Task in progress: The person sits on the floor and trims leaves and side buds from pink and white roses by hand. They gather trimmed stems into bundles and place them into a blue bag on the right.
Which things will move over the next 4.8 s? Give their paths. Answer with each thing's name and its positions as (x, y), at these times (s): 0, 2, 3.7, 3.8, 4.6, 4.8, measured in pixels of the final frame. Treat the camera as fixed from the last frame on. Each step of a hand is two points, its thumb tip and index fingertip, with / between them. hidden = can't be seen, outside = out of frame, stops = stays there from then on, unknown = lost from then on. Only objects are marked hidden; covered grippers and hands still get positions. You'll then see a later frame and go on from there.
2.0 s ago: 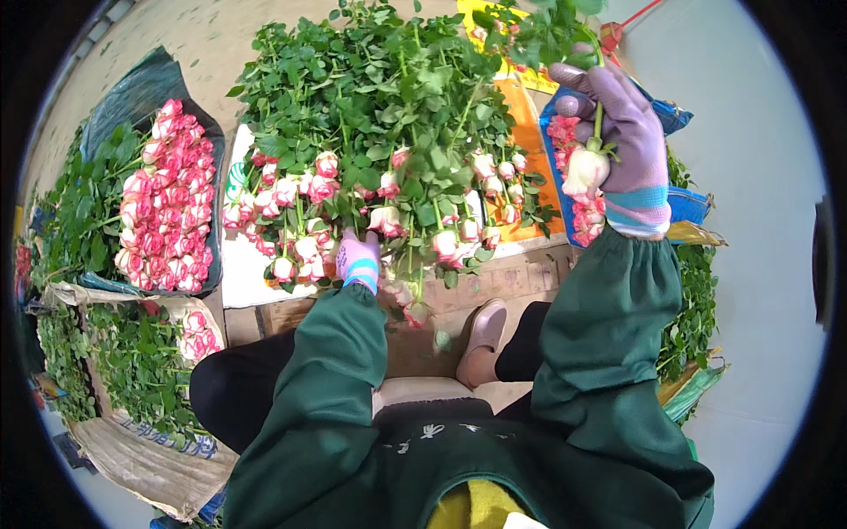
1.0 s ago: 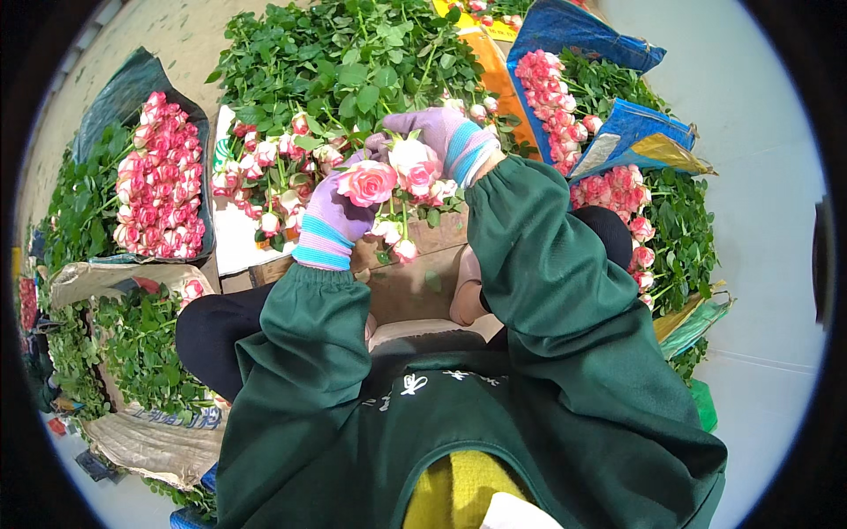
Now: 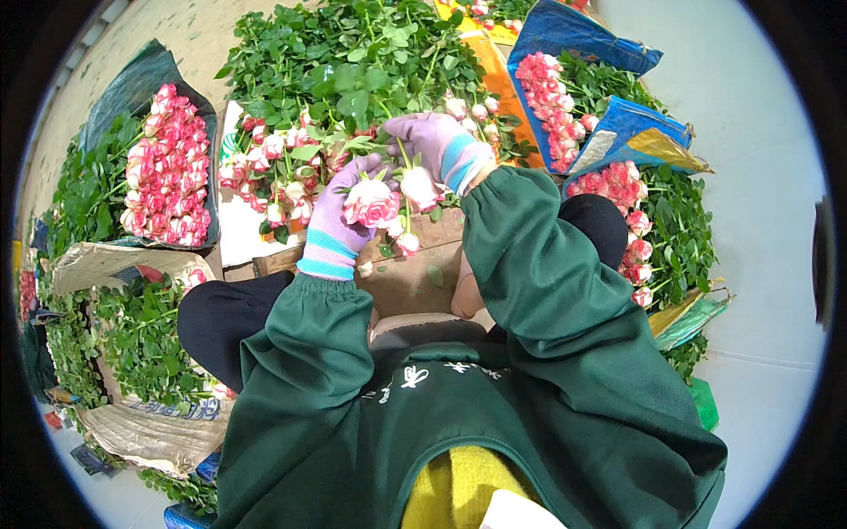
pink and white rose with leafy stem: (390, 126) (440, 187) (477, 122) (476, 124) (443, 135) (444, 112)
pink and white rose with leafy stem: (352, 132) (404, 201) (431, 118) (430, 120) (418, 143) (415, 121)
left hand: (364, 169)/(378, 156) (427, 252)/(442, 231) (461, 205)/(466, 204) (460, 207)/(466, 206) (446, 232)/(446, 229) (444, 215)/(446, 207)
right hand: (396, 162)/(380, 135) (408, 196)/(401, 186) (469, 150)/(463, 142) (469, 151)/(463, 144) (445, 175)/(442, 179) (455, 159)/(448, 155)

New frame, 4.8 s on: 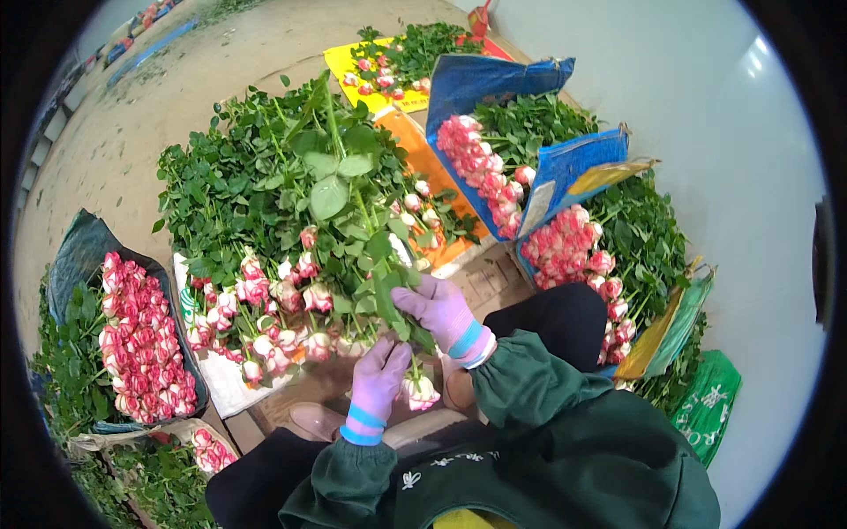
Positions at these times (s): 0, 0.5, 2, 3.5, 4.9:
pink and white rose with leafy stem: (371, 245) (392, 57) hidden hidden hidden
pink and white rose with leafy stem: (347, 258) (319, 264) (248, 325) (261, 322) (280, 365)
pink and white rose with leafy stem: hidden hidden (356, 282) (363, 330) (267, 384)
left hand: (404, 347)/(404, 332) (329, 338)/(329, 331) (322, 380)/(339, 367) (302, 378)/(307, 360) (288, 392)/(312, 364)
right hand: (396, 293)/(389, 287) (423, 21)/(442, 16) (350, 337)/(366, 329) (363, 353)/(358, 331) (361, 398)/(320, 357)

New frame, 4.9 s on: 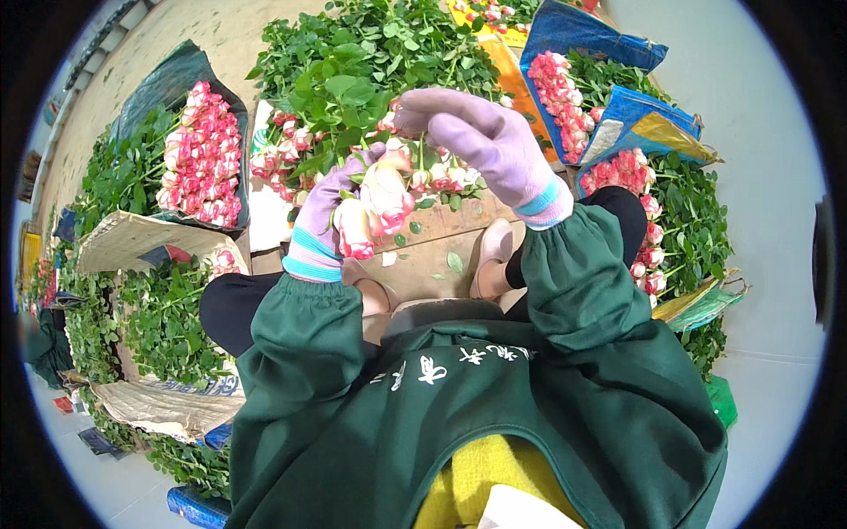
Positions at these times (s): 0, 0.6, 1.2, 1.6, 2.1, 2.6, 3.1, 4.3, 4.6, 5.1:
pink and white rose with leafy stem: (357, 139) (368, 145) (373, 147) (425, 112) (401, 170) (416, 227) (412, 228) (437, 133) (410, 143) (403, 134)
pink and white rose with leafy stem: (337, 152) (343, 157) (348, 160) (348, 161) (162, 145) (159, 169) (169, 170) (389, 159) (390, 169) (389, 171)
left hand: (354, 162)/(383, 151) (363, 164)/(396, 152) (387, 180)/(395, 167) (380, 191)/(384, 184) (199, 154)/(209, 142) (183, 160)/(190, 150) (165, 178)/(170, 163) (425, 170)/(441, 171) (429, 193)/(448, 193) (444, 219)/(425, 211)
right hand: (435, 123)/(409, 104) (416, 170)/(406, 152) (461, 118)/(443, 119) (421, 111)/(416, 116) (488, 191)/(486, 187) (480, 209)/(477, 206) (465, 224)/(467, 222) (429, 110)/(427, 106) (403, 131)/(399, 125) (394, 182)/(409, 160)

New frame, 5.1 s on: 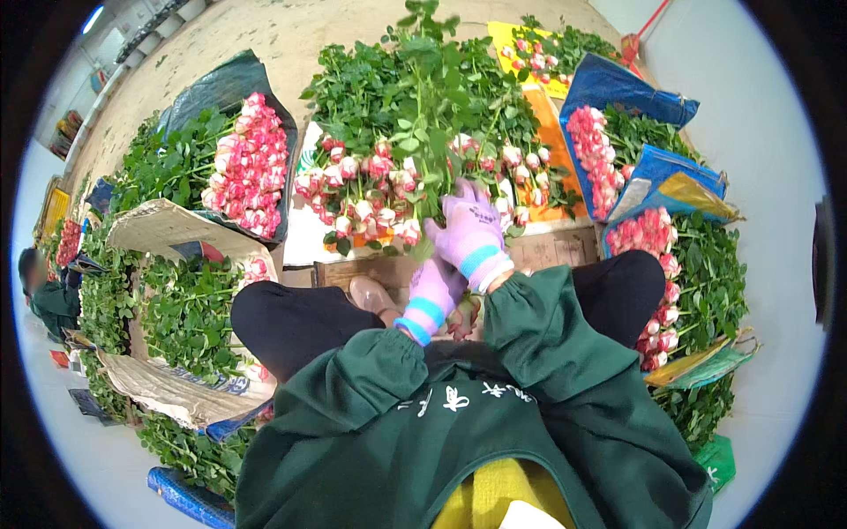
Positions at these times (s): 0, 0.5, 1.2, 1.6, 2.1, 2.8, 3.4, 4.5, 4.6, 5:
pink and white rose with leafy stem: (443, 179) (444, 167) (432, 248) (416, 270) (418, 286) (421, 273) (710, 245) hidden hidden hidden
pink and white rose with leafy stem: (426, 212) (426, 212) (249, 158) (205, 162) (214, 152) (231, 146) (231, 146) (683, 293) (706, 327) (696, 442)
left hand: (472, 262)/(455, 253) (434, 255)/(442, 257) (278, 171)/(291, 171) (224, 163)/(231, 150) (234, 157)/(233, 146) (247, 186)/(229, 141) (252, 163)/(253, 148) (633, 342)/(633, 339) (645, 338)/(651, 313) (358, 95)/(366, 87)
right hand: (430, 223)/(446, 204) (449, 189)/(446, 183) (505, 251)/(502, 248) (477, 273)/(478, 273) (477, 284)/(473, 280) (461, 275)/(460, 276) (730, 227)/(727, 223) (684, 312)/(677, 288) (706, 328)/(697, 311) (694, 439)/(690, 441)

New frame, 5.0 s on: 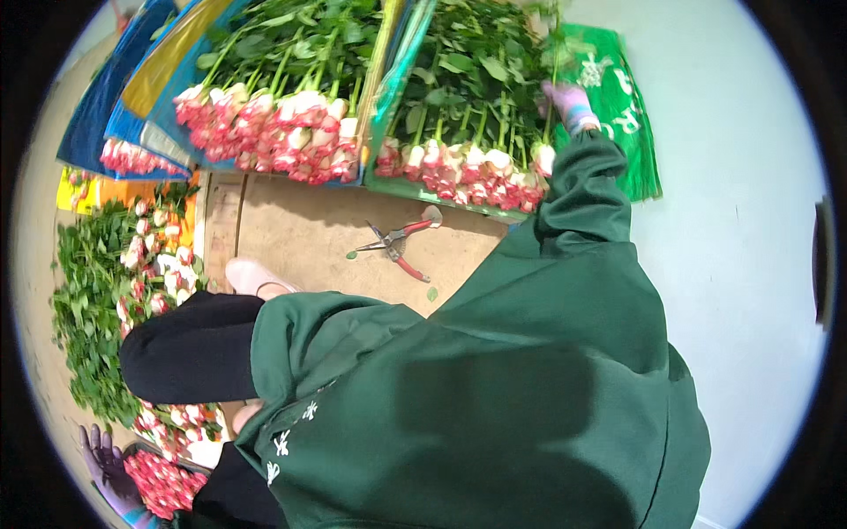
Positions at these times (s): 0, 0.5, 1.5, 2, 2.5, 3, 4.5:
pink and white rose with leafy stem: hidden hidden (125, 320) (113, 330) (157, 362) (236, 332) (149, 385)
left hand: (86, 444)/(80, 423) (84, 420)/(87, 413) (153, 330)/(150, 323) (181, 335)/(181, 322) (241, 371)/(240, 358) (240, 384)/(238, 376) (168, 406)/(174, 379)
right hand: (544, 88)/(546, 91) outside (92, 273)/(84, 263) (124, 356)/(139, 339) (188, 283)/(186, 279) (233, 263)/(232, 261) (110, 387)/(117, 390)

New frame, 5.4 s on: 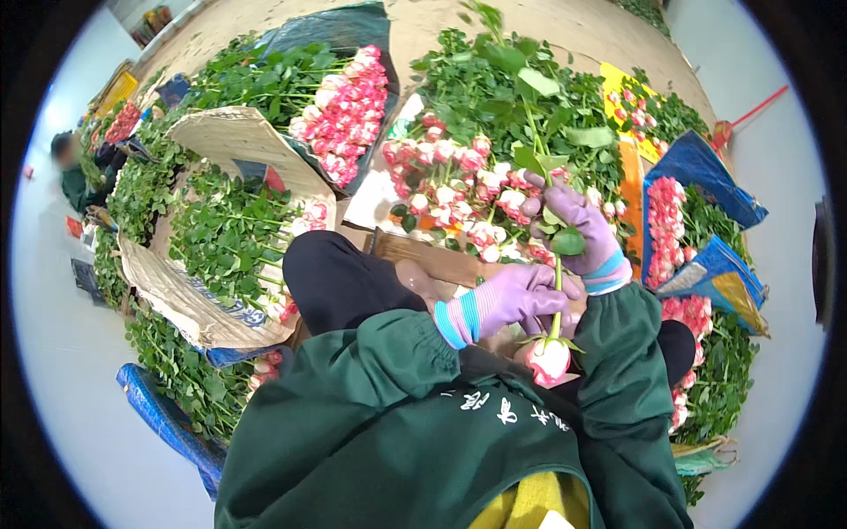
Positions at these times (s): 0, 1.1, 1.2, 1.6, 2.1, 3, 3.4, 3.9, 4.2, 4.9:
pink and white rose with leafy stem: (549, 192) (199, 180) (214, 199) (234, 241) (277, 74) (303, 63) hidden hidden hidden hidden
pink and white rose with leafy stem: hidden hidden hidden hidden hidden hidden (443, 158) (482, 159) (461, 131) (432, 141)
left hand: (564, 295)/(573, 290) (242, 197)/(244, 197) (258, 216)/(259, 218) (269, 248)/(267, 251) (296, 101)/(308, 74) (283, 88)/(299, 61) (441, 188)/(420, 180) (476, 186)/(467, 190) (451, 141)/(441, 138) (430, 117)/(420, 113)
right hand: (557, 188)/(533, 178) (627, 179)/(607, 172) (628, 181)/(608, 173) (619, 182)/(602, 178) (596, 170)/(581, 173) (610, 187)/(595, 188) (594, 197)/(581, 192) (593, 200)/(584, 192) (606, 206)/(596, 198) (606, 211)/(594, 208)

